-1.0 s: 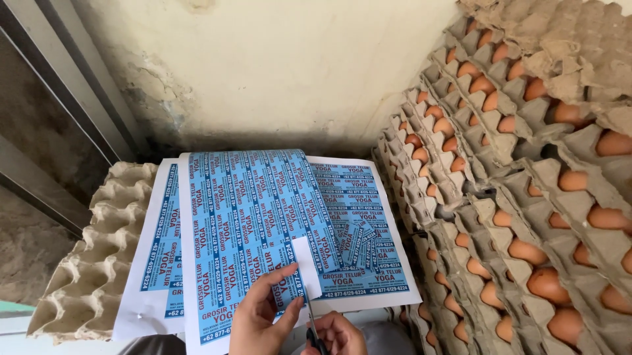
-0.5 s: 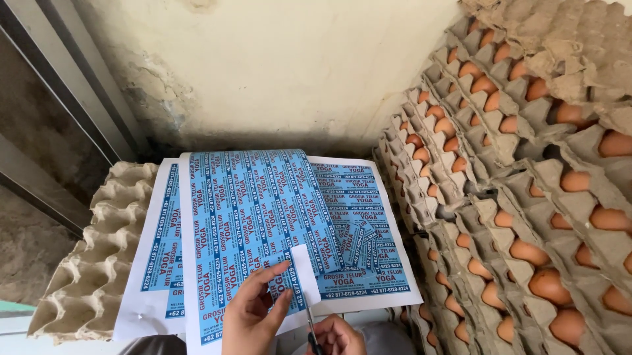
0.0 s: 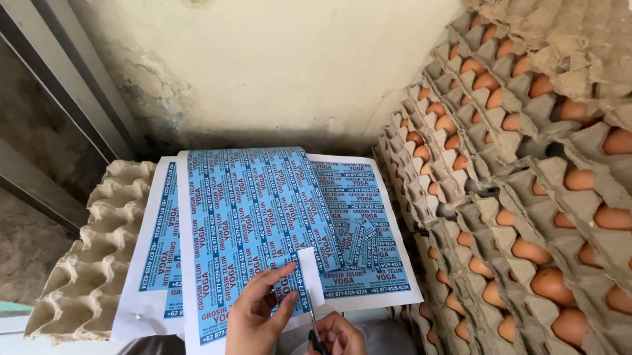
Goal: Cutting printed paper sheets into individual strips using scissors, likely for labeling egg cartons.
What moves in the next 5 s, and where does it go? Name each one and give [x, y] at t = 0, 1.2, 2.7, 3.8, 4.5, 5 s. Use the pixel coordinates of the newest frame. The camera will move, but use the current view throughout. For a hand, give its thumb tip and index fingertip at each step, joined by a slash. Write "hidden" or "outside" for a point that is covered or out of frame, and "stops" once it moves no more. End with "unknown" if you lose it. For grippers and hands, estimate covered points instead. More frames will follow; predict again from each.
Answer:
black-handled scissors: [316, 334] [319, 335] [319, 338] [323, 342] [325, 342] [328, 340]
small blue printed label: [291, 286] [300, 291] [297, 299] [303, 305] [304, 308] [306, 309]
left hand: [296, 295]/[293, 264] [306, 302]/[302, 273] [299, 297]/[300, 274] [304, 302]/[306, 279] [307, 304]/[309, 281] [308, 305]/[310, 282]
right hand: [309, 329]/[310, 329] [333, 320]/[314, 328] [337, 323]/[314, 332] [306, 341]/[319, 329] [308, 334]/[313, 321] [308, 335]/[313, 323]

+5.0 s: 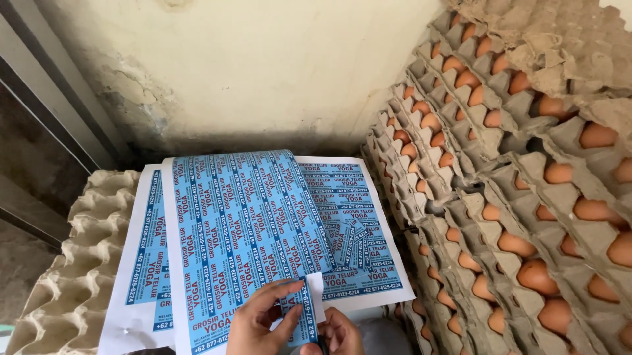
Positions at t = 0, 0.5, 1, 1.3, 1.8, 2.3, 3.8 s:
black-handled scissors: [322, 342] [322, 341] [322, 340] [323, 341] [323, 342] [384, 332] [390, 244]
small blue printed label: [299, 313] [299, 315] [299, 314] [300, 315] [299, 315] [295, 318] [362, 260]
left hand: [301, 309]/[302, 285] [301, 309]/[303, 287] [302, 310]/[304, 287] [304, 310]/[305, 287] [301, 311]/[304, 287] [300, 310]/[303, 288] [283, 344]/[266, 295]
right hand: [302, 338]/[307, 326] [301, 338]/[308, 320] [301, 338]/[312, 322] [302, 336]/[312, 326] [302, 342]/[314, 331] [382, 321]/[383, 325] [373, 250]/[378, 233]

